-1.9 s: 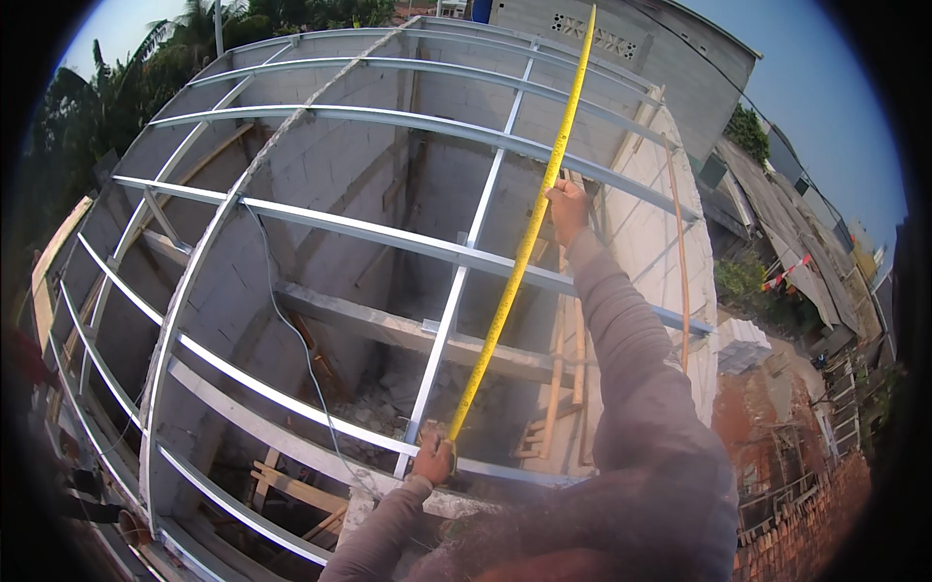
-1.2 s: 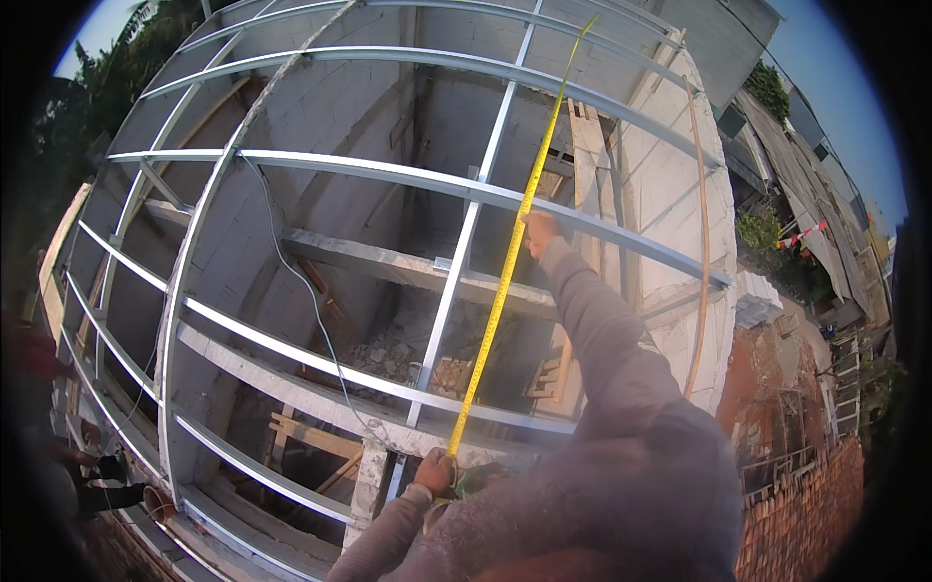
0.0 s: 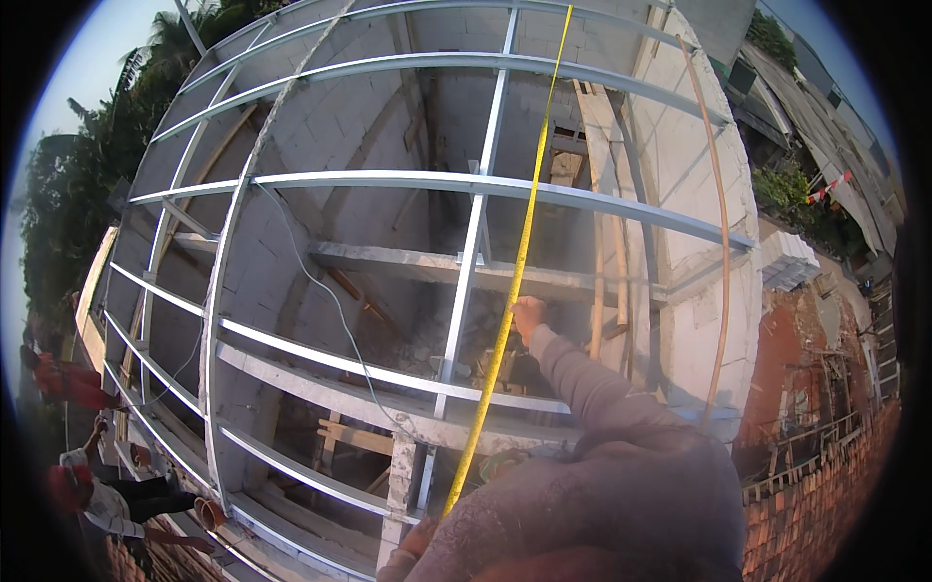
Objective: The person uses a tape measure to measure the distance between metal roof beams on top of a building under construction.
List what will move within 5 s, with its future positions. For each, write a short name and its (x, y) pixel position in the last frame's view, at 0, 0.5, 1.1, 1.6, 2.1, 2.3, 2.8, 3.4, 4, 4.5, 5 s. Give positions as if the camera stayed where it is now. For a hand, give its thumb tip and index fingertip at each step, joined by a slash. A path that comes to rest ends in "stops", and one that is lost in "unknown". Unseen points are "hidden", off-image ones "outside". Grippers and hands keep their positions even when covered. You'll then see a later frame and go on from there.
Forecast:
yellow tape measure: (520, 269) (539, 277) (540, 270) (535, 266) (524, 273) (522, 272) (509, 267) (509, 305) (518, 273) (536, 252) (537, 251)
left hand: (439, 525)/(445, 523) (449, 556)/(454, 552) (454, 543)/(460, 540) (453, 529)/(458, 527) (456, 512)/(458, 510) stops
right hand: (510, 305)/(511, 304) (522, 342)/(522, 337) (528, 321)/(529, 315) (529, 298)/(530, 290) (526, 267)/(526, 259) (525, 258)/(524, 250) (512, 244)/(513, 237) (506, 309)/(506, 305) (515, 293)/(514, 288) (534, 262)/(530, 259) (538, 255)/(533, 250)

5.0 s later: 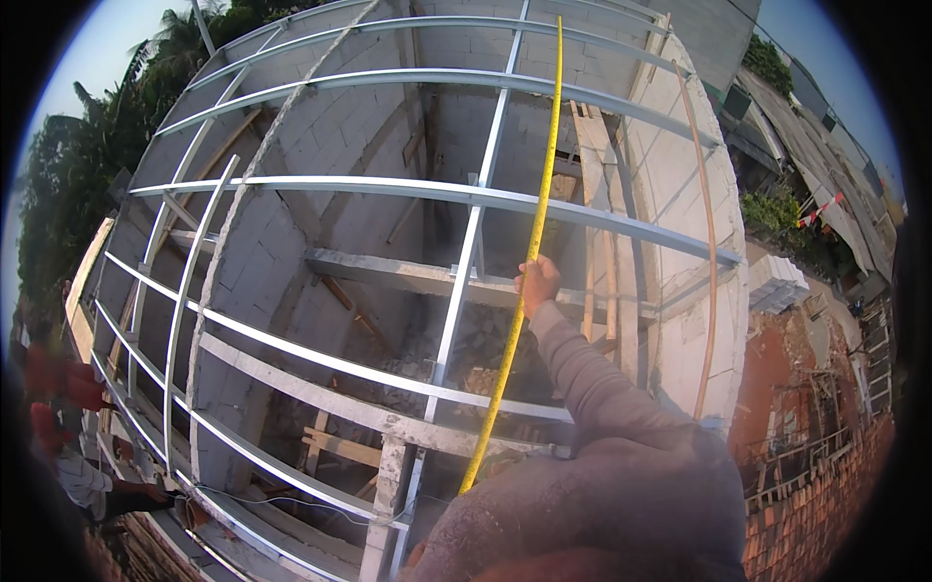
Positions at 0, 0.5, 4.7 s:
right hand: (532, 261)/(528, 257) (532, 249)/(528, 244) (528, 219)/(524, 216)

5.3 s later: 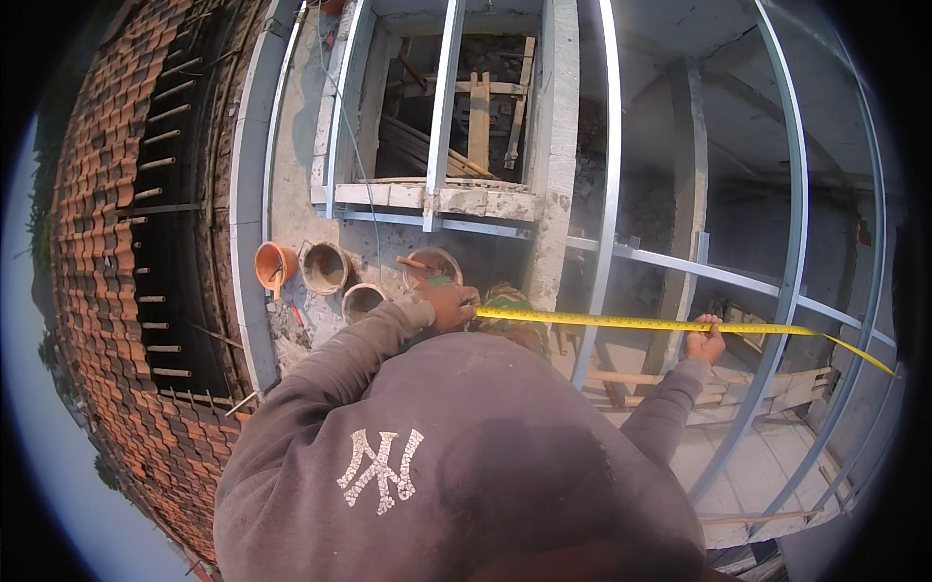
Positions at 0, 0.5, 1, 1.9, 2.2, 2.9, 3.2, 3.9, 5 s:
yellow tape measure: (681, 326) (661, 316) (653, 331) (592, 327) (562, 311) (603, 245) (638, 261) (665, 317) (766, 326)
left hand: (471, 310)/(469, 304) (459, 342)/(460, 329) (455, 348)/(454, 338) (434, 351)/(439, 347) (438, 343)/(442, 340) (481, 284)/(480, 281) (490, 271)/(488, 270) (487, 281)/(482, 282) (568, 284)/(564, 286)
right hand: (718, 322)/(716, 317) (708, 301)/(707, 300) (714, 310)/(709, 311) (581, 332)/(572, 324) (526, 328)/(518, 321) (506, 277)/(502, 278) (600, 267)/(590, 266) (553, 295)/(547, 291) (650, 311)/(643, 308)

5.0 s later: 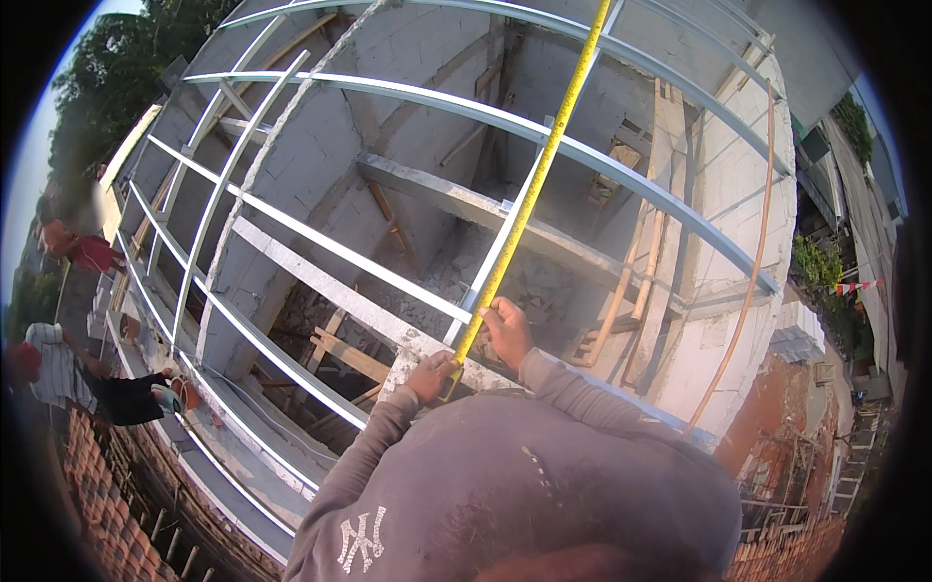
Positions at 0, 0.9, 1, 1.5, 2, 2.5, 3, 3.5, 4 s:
yellow tape measure: (534, 189) (604, 147) (603, 139) (640, 60) (652, 95) (654, 139) (676, 148) (661, 80) (669, 45)
left hand: (456, 365)/(458, 369) (459, 364)/(462, 367) (469, 353)/(472, 355) (521, 278)/(526, 282) (555, 275)/(556, 279) (635, 201)/(634, 209) (707, 66)/(702, 72) (639, 81)/(630, 68) (371, 325)/(371, 322)
right hand: (487, 308)/(486, 312) (595, 152)/(590, 153) (592, 150)/(588, 145) (539, 264)/(539, 254) (555, 292)/(564, 271) (559, 339)/(563, 317) (555, 377)/(556, 359) (607, 254)/(598, 244) (646, 111)/(637, 114)

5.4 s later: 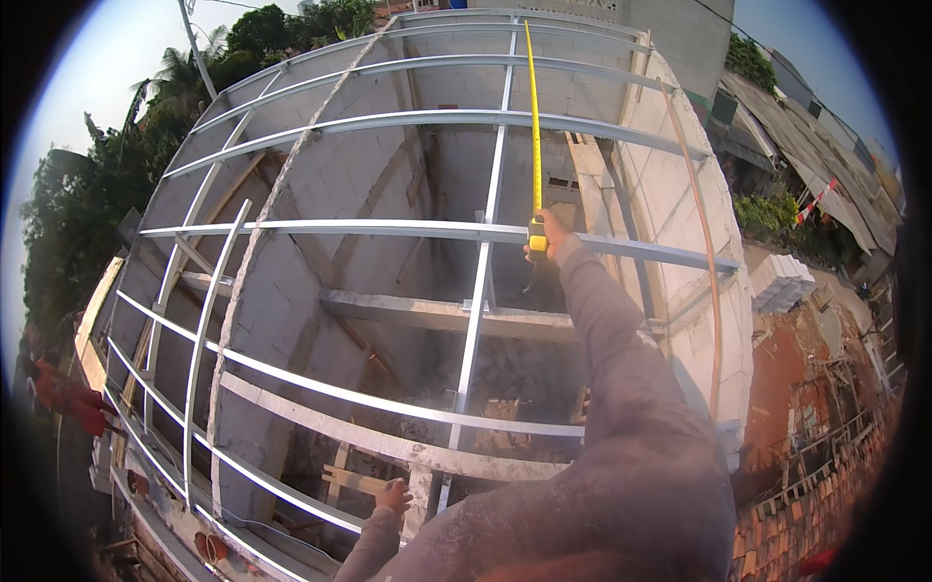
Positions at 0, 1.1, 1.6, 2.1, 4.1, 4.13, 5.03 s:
yellow tape measure: (537, 153) (518, 178) (522, 224) (515, 241) (514, 232) (512, 234) (518, 243)
left hand: (398, 477)/(400, 477) (510, 252)/(509, 263) (513, 341)/(507, 340) (511, 341)/(506, 337) (499, 338)/(500, 338) (498, 341)/(500, 340) (504, 351)/(505, 351)
right hand: (535, 210)/(530, 222) (511, 239)/(509, 240) (526, 232)/(527, 232) (523, 253)/(522, 249) (510, 287)/(508, 287) (510, 286)/(509, 285) (519, 271)/(518, 269)

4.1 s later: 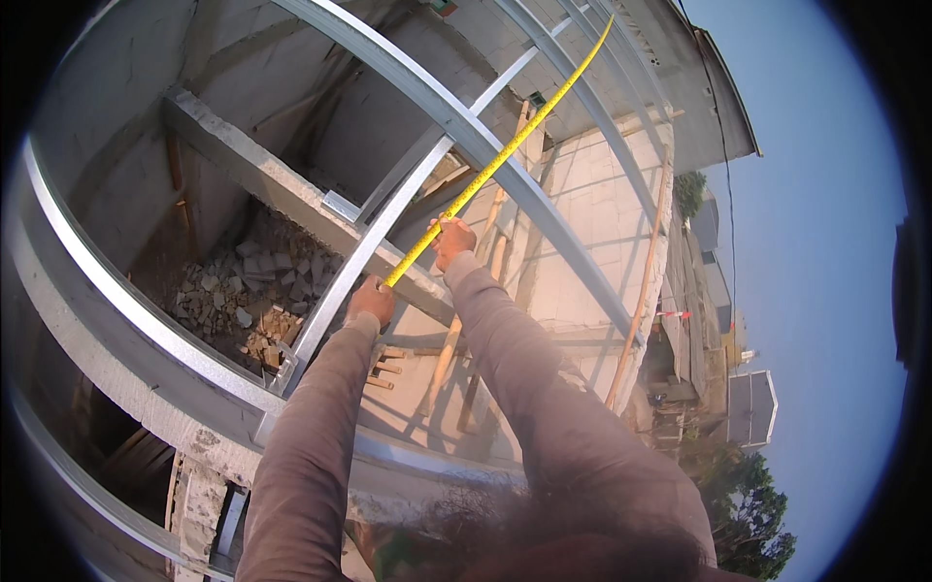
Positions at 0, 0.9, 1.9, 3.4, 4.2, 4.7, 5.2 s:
yellow tape measure: (499, 160) (492, 174) (584, 157) (575, 154) (510, 161) (492, 176) (492, 184)
left hand: (384, 288)/(381, 285) (380, 304)/(377, 302) (505, 304)/(485, 306) (471, 329)/(456, 328) (414, 318)/(401, 312) (385, 332)/(375, 323) (388, 329)/(381, 326)
right hand: (441, 219)/(439, 217) (460, 207)/(459, 204) (573, 157)/(566, 154) (551, 169)/(547, 164) (484, 188)/(486, 185) (458, 211)/(460, 207) (469, 212)/(471, 208)

